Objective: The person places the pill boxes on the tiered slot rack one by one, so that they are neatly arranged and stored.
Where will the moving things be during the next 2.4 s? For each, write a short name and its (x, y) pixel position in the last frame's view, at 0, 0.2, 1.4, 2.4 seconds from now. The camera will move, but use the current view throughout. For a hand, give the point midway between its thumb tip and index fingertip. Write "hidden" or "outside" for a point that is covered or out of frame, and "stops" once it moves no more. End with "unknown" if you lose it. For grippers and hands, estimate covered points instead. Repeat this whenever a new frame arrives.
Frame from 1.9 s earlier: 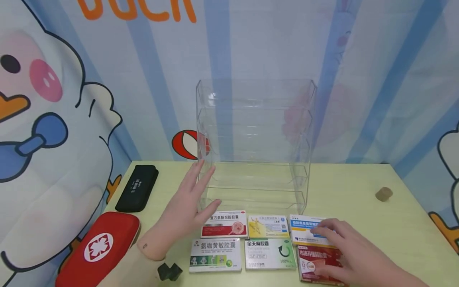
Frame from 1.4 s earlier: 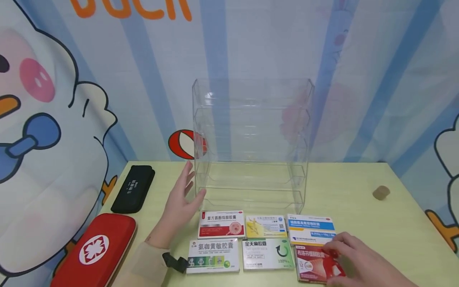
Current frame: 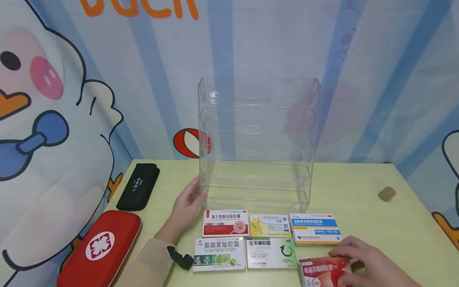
red pill box: (326, 273) (321, 262) (271, 128) (234, 83)
right hand: (322, 255) (321, 242) (279, 126) (245, 84)

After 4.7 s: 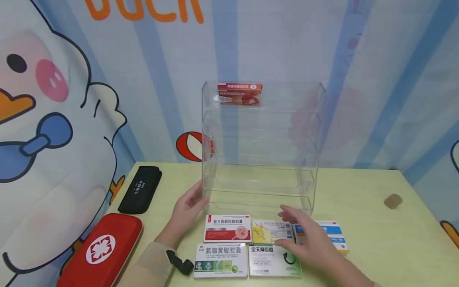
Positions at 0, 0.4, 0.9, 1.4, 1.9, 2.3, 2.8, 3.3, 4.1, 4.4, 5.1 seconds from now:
white pill box with green ring logo: (275, 261) (275, 261) (275, 261) (275, 263) (273, 264) (274, 260) (280, 241) (294, 167) (305, 62) (295, 69) (292, 91)
right hand: (273, 216) (272, 239) (273, 250) (273, 253) (271, 251) (273, 244) (283, 229) (300, 164) (314, 66) (300, 70) (293, 89)

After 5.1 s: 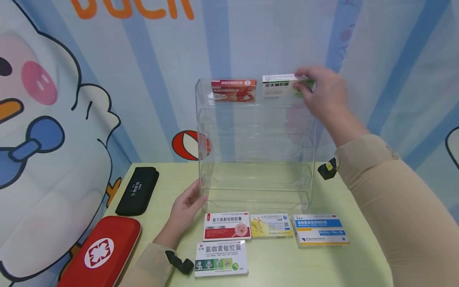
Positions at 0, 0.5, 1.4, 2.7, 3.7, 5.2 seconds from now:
right hand: (289, 84) (289, 87) (284, 114) (240, 209) (230, 248) (229, 253)

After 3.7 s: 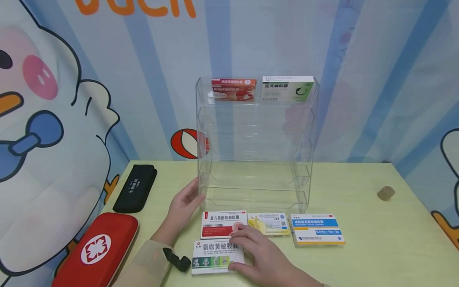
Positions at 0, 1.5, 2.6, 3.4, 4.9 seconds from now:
white pill box with green picture strip: (217, 257) (218, 260) (225, 239) (245, 160) (235, 115)
right hand: (228, 246) (227, 250) (239, 227) (260, 159) (249, 117)

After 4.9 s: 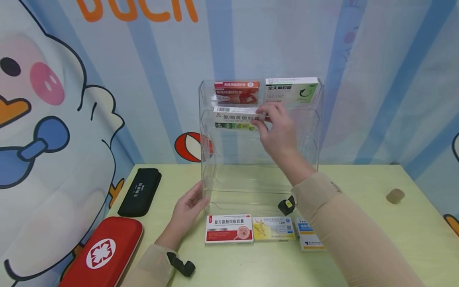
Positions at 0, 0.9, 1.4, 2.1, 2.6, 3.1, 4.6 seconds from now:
blue, white and orange pill box: (310, 235) (310, 235) (310, 235) (310, 235) (310, 235) (324, 238) (327, 236)
right hand: (253, 119) (252, 121) (261, 135) (286, 184) (309, 205) (321, 217) (330, 219)

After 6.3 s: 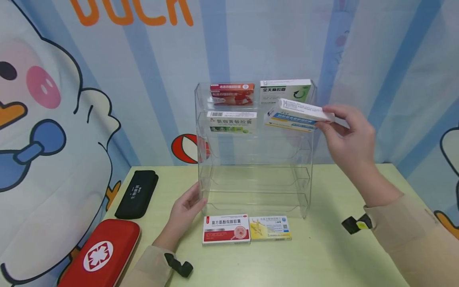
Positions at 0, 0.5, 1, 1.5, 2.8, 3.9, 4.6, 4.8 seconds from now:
blue, white and orange pill box: (298, 116) (294, 103) (287, 113) (282, 119) stops
right hand: (311, 119) (306, 105) (296, 112) (291, 115) (276, 155) (268, 205) (267, 220) (267, 221)

